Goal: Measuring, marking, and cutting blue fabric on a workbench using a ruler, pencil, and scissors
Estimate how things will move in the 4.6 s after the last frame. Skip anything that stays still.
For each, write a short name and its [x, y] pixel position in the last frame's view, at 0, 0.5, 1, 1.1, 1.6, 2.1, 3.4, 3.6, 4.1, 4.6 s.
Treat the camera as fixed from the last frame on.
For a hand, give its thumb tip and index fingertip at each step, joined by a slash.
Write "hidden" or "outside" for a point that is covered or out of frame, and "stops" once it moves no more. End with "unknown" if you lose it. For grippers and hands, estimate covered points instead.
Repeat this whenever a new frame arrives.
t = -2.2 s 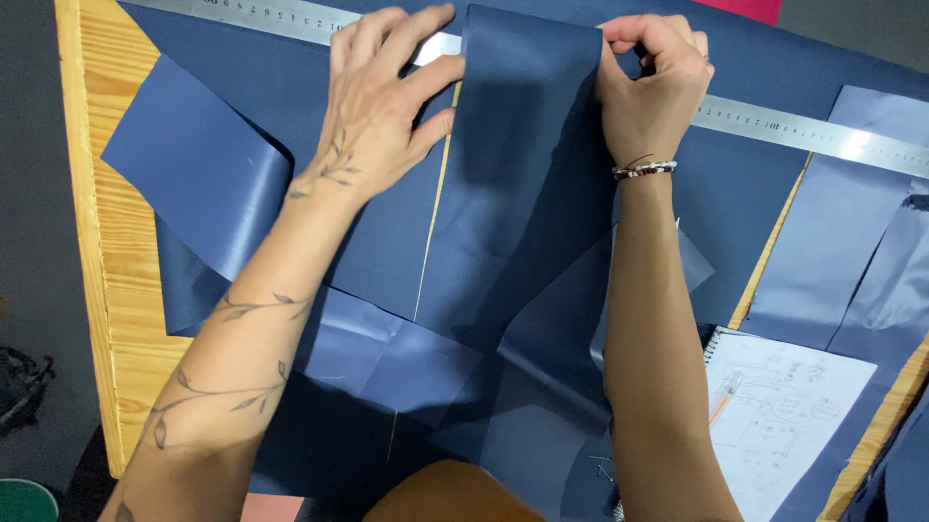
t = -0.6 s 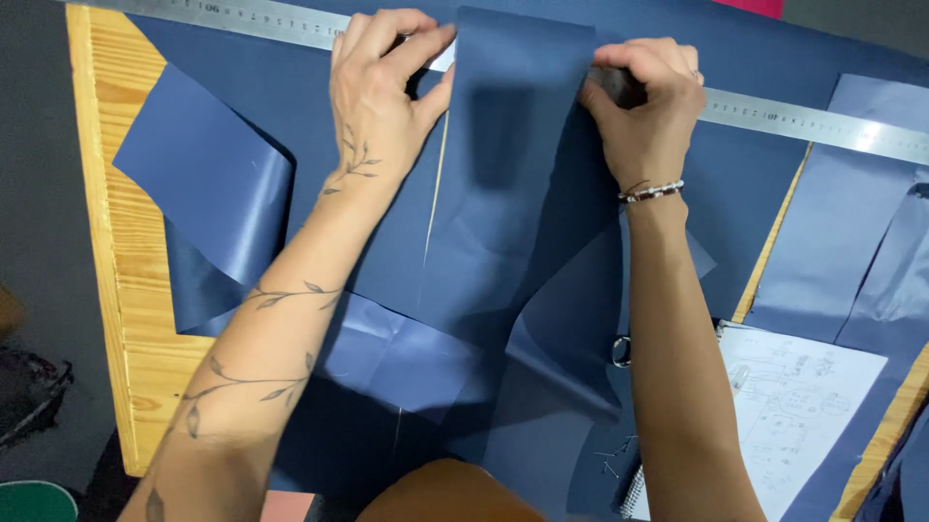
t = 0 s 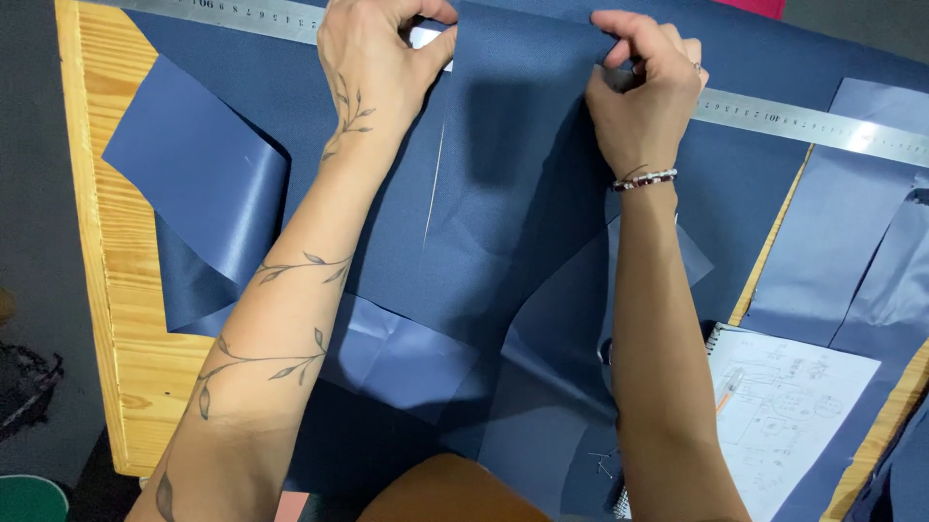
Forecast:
dark blue fabric strip: [511, 162] [507, 161] [514, 163] [515, 166] [514, 166] [507, 160] [503, 161] [502, 168] [496, 165] [492, 167]
right hand: [608, 71]/[593, 25] [607, 63]/[599, 41] [611, 61]/[599, 50] [609, 60]/[601, 47] [610, 65]/[601, 58] [617, 65]/[608, 57] [612, 90]/[594, 50] [600, 89]/[605, 59] [567, 102]/[611, 68] [567, 103]/[616, 77]

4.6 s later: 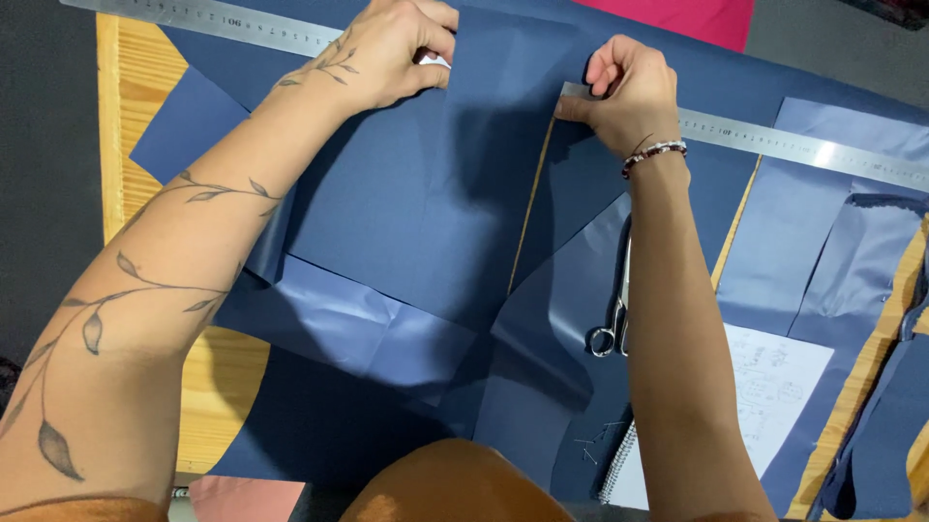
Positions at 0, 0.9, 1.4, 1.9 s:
long steel ruler: [685, 125] [689, 122] [695, 131] [644, 126]
dark blue fabric strip: [486, 167] [495, 166] [500, 175] [491, 210]
left hand: [450, 79]/[434, 76] [437, 81]/[443, 66] [427, 94]/[449, 74] [437, 87]/[452, 88]
right hand: [552, 112]/[593, 89] [583, 109]/[595, 89] [576, 99]/[586, 28] [570, 217]/[524, 205]

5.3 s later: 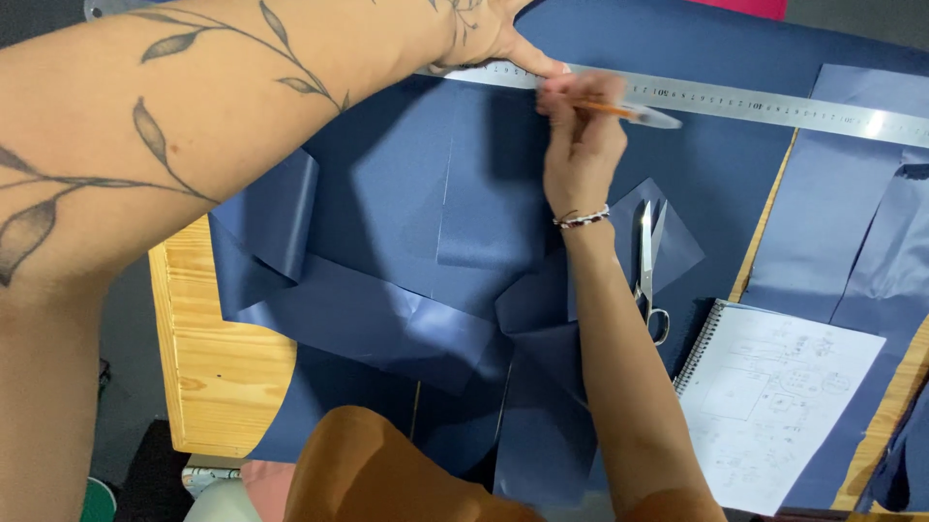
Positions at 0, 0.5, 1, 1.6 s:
orange pen with clear cap: [613, 109] [544, 100] [766, 124] [795, 279]
right hand: [564, 95]/[573, 97] [490, 89]/[507, 93] [688, 127]/[699, 116] [681, 305]/[719, 295]

